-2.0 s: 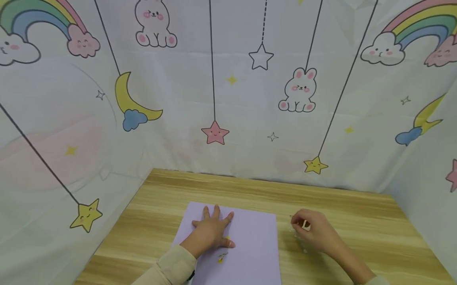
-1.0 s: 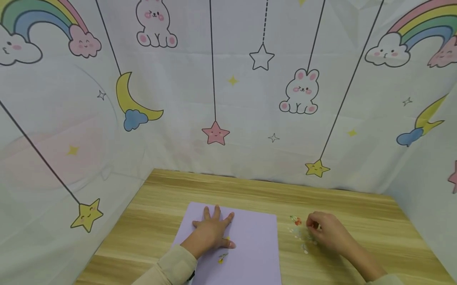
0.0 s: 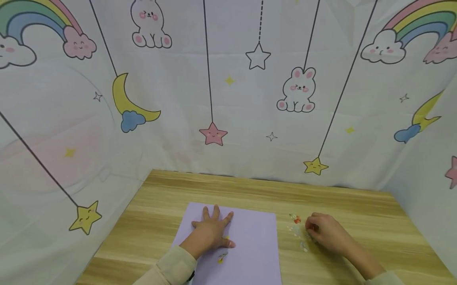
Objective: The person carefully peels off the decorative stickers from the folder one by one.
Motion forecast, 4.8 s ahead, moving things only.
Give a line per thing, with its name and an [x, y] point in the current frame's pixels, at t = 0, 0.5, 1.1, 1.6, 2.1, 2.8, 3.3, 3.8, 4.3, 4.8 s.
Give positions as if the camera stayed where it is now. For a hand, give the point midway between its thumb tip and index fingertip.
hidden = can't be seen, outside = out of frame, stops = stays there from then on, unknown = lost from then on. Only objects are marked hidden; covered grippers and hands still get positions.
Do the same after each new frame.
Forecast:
right hand: [302, 229] [302, 227] [302, 227] [301, 224] [276, 233] [241, 232] [225, 227] [220, 219] stops

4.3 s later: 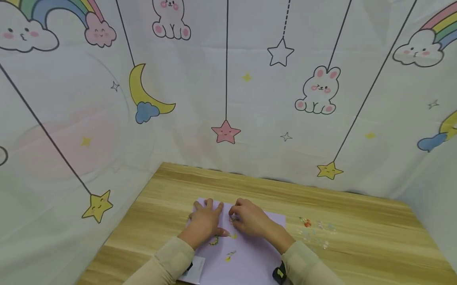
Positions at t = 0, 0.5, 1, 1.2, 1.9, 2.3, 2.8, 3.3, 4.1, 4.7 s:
purple flower sticker: [235, 218] [235, 217] [235, 219] [234, 219] [237, 219] [245, 220] [262, 219] [285, 217] [325, 224] [339, 234]
right hand: [228, 218] [228, 219] [229, 219] [230, 219] [233, 217] [240, 218] [257, 217] [279, 215] [318, 223] [332, 232]

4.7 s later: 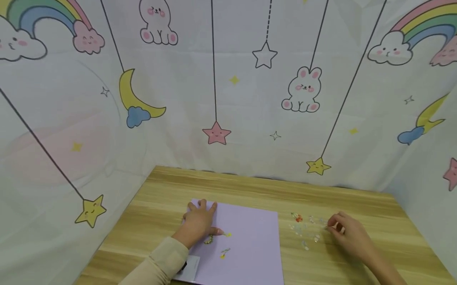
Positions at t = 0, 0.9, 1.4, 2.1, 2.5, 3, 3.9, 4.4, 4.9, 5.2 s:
purple flower sticker: [327, 227] [329, 227] [330, 230] [328, 235] stops
right hand: [321, 225] [324, 226] [324, 228] [321, 235] [321, 236] [321, 235] [318, 223] [299, 218] [273, 216] [258, 214]

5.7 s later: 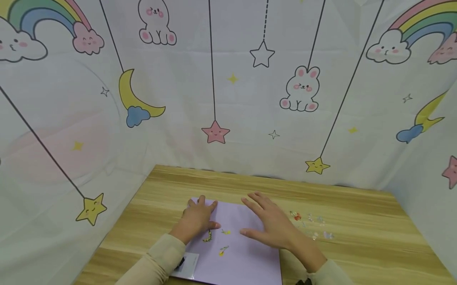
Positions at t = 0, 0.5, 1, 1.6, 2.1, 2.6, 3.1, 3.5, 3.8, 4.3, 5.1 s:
right hand: [237, 212] [218, 216] [220, 228] [221, 232] [225, 233] [227, 233] [227, 233] [227, 232] [227, 229] stops

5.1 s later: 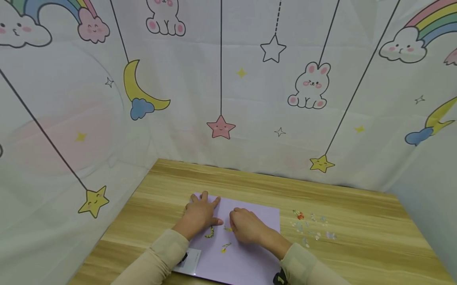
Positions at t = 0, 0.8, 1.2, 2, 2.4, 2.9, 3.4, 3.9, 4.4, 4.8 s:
pale yellow flower sticker: [229, 230] [229, 228] [230, 228] [230, 227] [242, 216] [283, 214] [317, 224] [334, 237] [334, 241] [333, 243]
right hand: [230, 224] [230, 227] [231, 227] [230, 224] [241, 216] [277, 215] [311, 225] [326, 238] stops

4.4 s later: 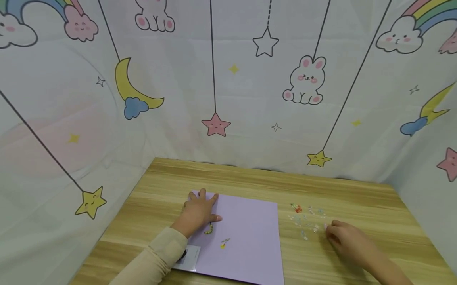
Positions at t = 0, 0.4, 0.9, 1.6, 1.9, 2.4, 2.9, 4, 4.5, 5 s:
yellow tulip sticker: [224, 244] [224, 244] [224, 244] [224, 244] [224, 244] [224, 244] [224, 245] [225, 243] [228, 241] [253, 228]
right hand: [320, 238] [322, 235] [296, 224] [255, 211] [243, 211] [224, 230] [221, 243] [223, 240] [225, 235] [251, 223]

